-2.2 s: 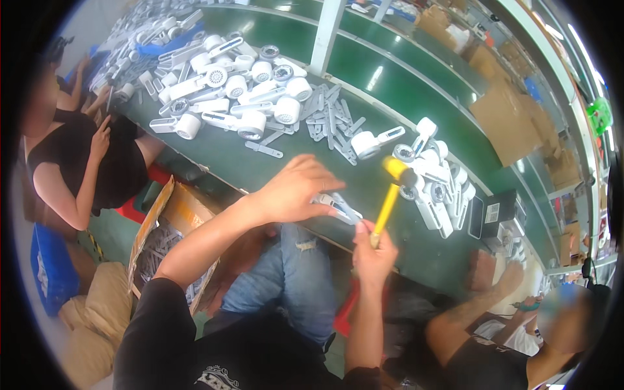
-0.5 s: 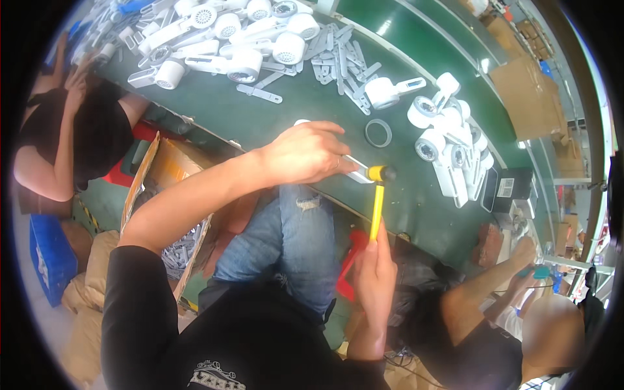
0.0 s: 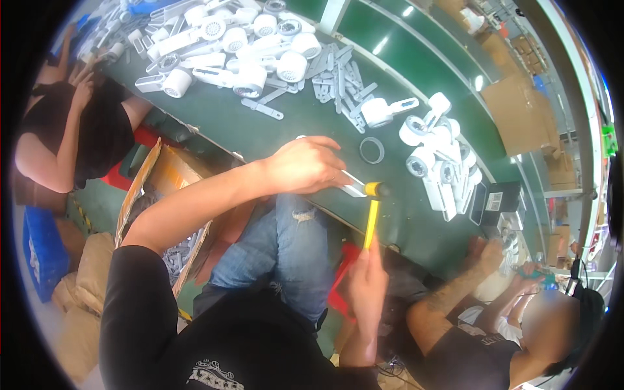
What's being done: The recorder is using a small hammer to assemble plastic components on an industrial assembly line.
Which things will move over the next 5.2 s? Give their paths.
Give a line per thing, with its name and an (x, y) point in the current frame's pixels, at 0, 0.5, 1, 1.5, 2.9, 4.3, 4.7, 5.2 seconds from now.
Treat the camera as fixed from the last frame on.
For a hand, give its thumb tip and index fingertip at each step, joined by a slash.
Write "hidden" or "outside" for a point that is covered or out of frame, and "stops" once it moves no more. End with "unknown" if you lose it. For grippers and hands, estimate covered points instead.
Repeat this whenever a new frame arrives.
yellow mallet: (372, 217) (393, 217) (367, 203) (382, 203) (419, 179) (417, 185) (418, 184) (415, 180)
white handheld fan body: (336, 175) (347, 171) (346, 170) (347, 172) (128, 57) stops
gray plastic cover strip: (353, 185) (327, 172) (333, 172) (333, 173) hidden hidden hidden hidden
left hand: (337, 184)/(349, 178) (314, 184)/(331, 170) (315, 183)/(328, 171) (315, 183)/(331, 172) (139, 65)/(133, 59) (293, 90)/(301, 80) (344, 122)/(355, 114) (343, 129)/(354, 126)
right hand: (362, 254)/(373, 231) (376, 259)/(389, 233) (353, 254)/(371, 229) (352, 252)/(375, 224) (392, 206)/(409, 190) (383, 202)/(387, 190) stops

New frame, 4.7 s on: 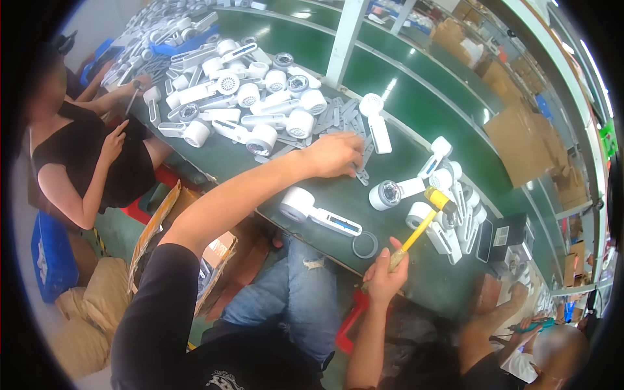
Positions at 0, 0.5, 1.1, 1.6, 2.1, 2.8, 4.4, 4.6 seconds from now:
yellow mallet: (420, 229) (417, 226) (416, 224) (406, 215) (449, 252) (375, 197) (374, 202) (368, 193)
gray plastic cover strip: hidden hidden hidden (368, 220) (420, 247) (338, 224) (336, 225) (340, 229)
left hand: (350, 174)/(360, 165) (349, 180)/(359, 177) (333, 175)/(337, 167) (349, 227)/(351, 213) (331, 204)/(349, 196) (320, 225)/(333, 193) (321, 225)/(332, 203) (322, 227)/(325, 221)
right hand: (385, 249)/(390, 239) (383, 247)/(386, 238) (383, 247)/(386, 238) (364, 239)/(365, 236) (417, 263)/(412, 258) (356, 233)/(356, 223) stops

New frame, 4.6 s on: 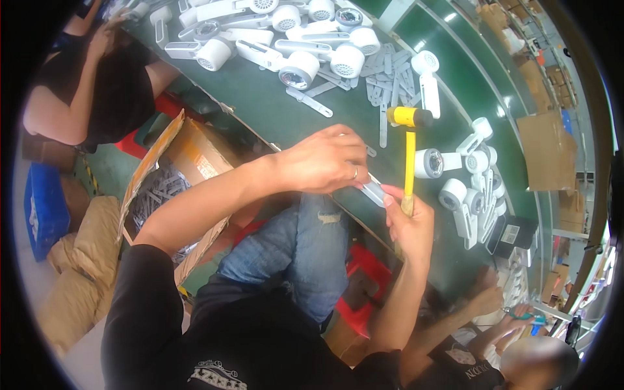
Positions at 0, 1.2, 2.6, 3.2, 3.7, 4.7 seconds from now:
yellow mallet: (409, 158) (422, 173) (418, 255) (419, 241) (384, 219) (424, 244)
white handheld fan body: (361, 180) (368, 175) (416, 215) (411, 208) (406, 203) (413, 203)
gray plastic cover strip: (373, 191) (377, 191) hidden (391, 191) (379, 187) (393, 191)
left hand: (355, 186)/(361, 180) (356, 190)/(377, 189) (368, 217)/(378, 216) (367, 193)/(386, 186) (367, 193)/(388, 149) (370, 196)/(386, 187)
right hand: (385, 197)/(384, 184) (388, 192)/(382, 191) (398, 289)/(407, 269) (392, 289)/(410, 264) (373, 271)/(390, 245) (386, 279)/(407, 257)

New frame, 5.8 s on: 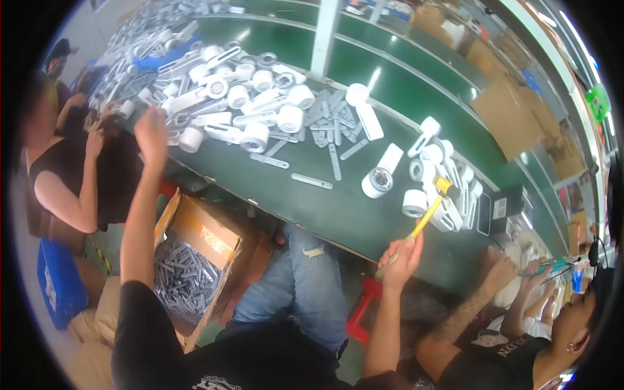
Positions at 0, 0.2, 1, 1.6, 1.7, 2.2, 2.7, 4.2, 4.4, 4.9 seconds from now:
yellow mallet: (427, 214) (428, 213) (378, 184) (399, 197) (403, 200) (422, 213) (370, 182) (395, 216) (383, 191) (396, 246)
white handheld fan body: (382, 174) (382, 174) (326, 202) (323, 206) (323, 206) (333, 208) (331, 209) (343, 213) stops
gray plastic cover strip: (311, 180) (311, 180) (311, 180) (314, 182) (319, 174) (369, 229) (345, 215) (355, 218) stops
left hand: (164, 113)/(158, 107) (316, 172)/(316, 145) (289, 229)/(316, 225) (309, 182)/(313, 175) (308, 174)/(316, 167) (345, 227)/(348, 204) (335, 217)/(341, 187) (339, 221)/(350, 211) stops
right hand: (409, 239)/(416, 223) (410, 238)/(415, 221) (361, 223)/(378, 198) (372, 230)/(378, 213) (374, 232)/(377, 217) (381, 235)/(379, 232) (361, 215)/(362, 213) (367, 254)/(388, 233) (361, 231)/(372, 220) (395, 282)/(405, 261)

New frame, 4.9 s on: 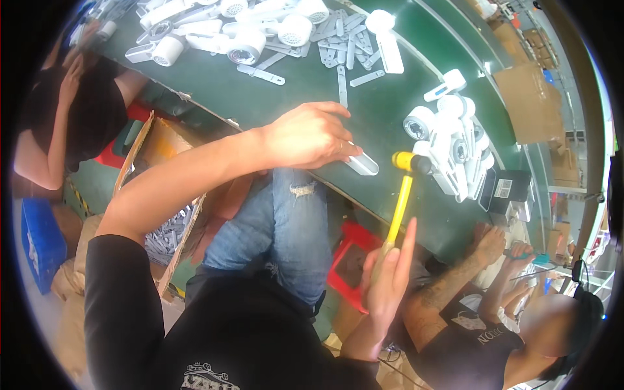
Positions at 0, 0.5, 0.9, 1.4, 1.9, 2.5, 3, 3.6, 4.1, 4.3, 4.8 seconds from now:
yellow mallet: (401, 202) (397, 207) (380, 205) (396, 208) (360, 164) (365, 165) (399, 136) (403, 136) (411, 144) (394, 145) (381, 148)
white handheld fan body: (346, 151) (347, 154) (348, 155) (348, 141) (346, 129) (345, 129) (143, 99) (126, 24) stops
white handheld fan body: (232, 45) (232, 45) (232, 45) (232, 45) (232, 45) (232, 45) (232, 45) (232, 45) (259, 47) (277, 65) (332, 147)
gray plastic cover strip: (362, 162) (362, 164) (362, 164) (326, 151) (328, 130) (324, 129) (139, 123) hidden hidden hidden hidden
left hand: (344, 159)/(357, 151) (345, 159)/(359, 152) (346, 158)/(360, 151) (317, 164)/(329, 141) (304, 143)/(321, 132) (309, 139)/(314, 86) (141, 144)/(131, 126) (157, 66)/(154, 52) (227, 60)/(233, 39) (265, 95)/(289, 75) (259, 126)/(260, 118)
right hand: (394, 246)/(406, 222) (378, 249)/(389, 224) (369, 246)/(380, 220) (383, 251)/(392, 225) (347, 210)/(363, 181) (345, 226)/(362, 190) (395, 173)/(402, 150) (396, 172)/(402, 151) (392, 173)/(401, 154) (343, 180)/(359, 155) (362, 183)/(366, 175)

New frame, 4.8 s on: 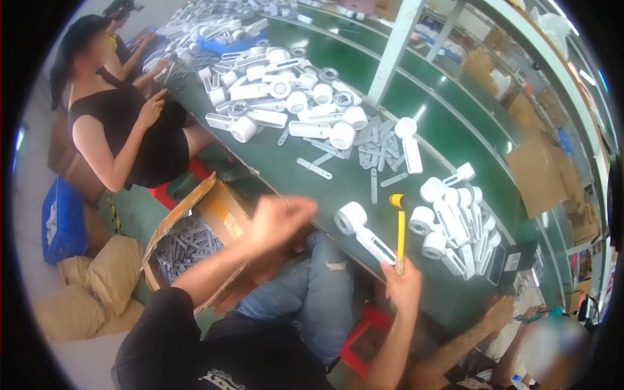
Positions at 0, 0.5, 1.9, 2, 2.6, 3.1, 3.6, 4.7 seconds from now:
yellow mallet: (401, 234) (399, 235) (421, 229) (417, 227) (413, 229) (415, 278) (408, 288) (411, 266)
white handheld fan body: (363, 232) (361, 234) (364, 235) (363, 235) (369, 241) (370, 238) (371, 238) (380, 232)
gray plastic cover strip: (314, 168) (284, 135) (376, 244) (375, 243) (380, 251) (384, 248) (384, 248) (363, 227)
left hand: (310, 209)/(311, 203) (279, 140)/(279, 142) (360, 244)/(382, 217) (361, 244)/(381, 219) (367, 246)/(374, 241) (375, 245)/(375, 246) (372, 247)/(379, 248) (344, 236)/(358, 227)
right hand: (383, 261)/(387, 256) (382, 265)/(385, 257) (393, 251)/(390, 248) (390, 251)/(389, 248) (388, 250)/(386, 251) (402, 310)/(409, 293) (389, 322)/(403, 303) (384, 305)/(401, 282)

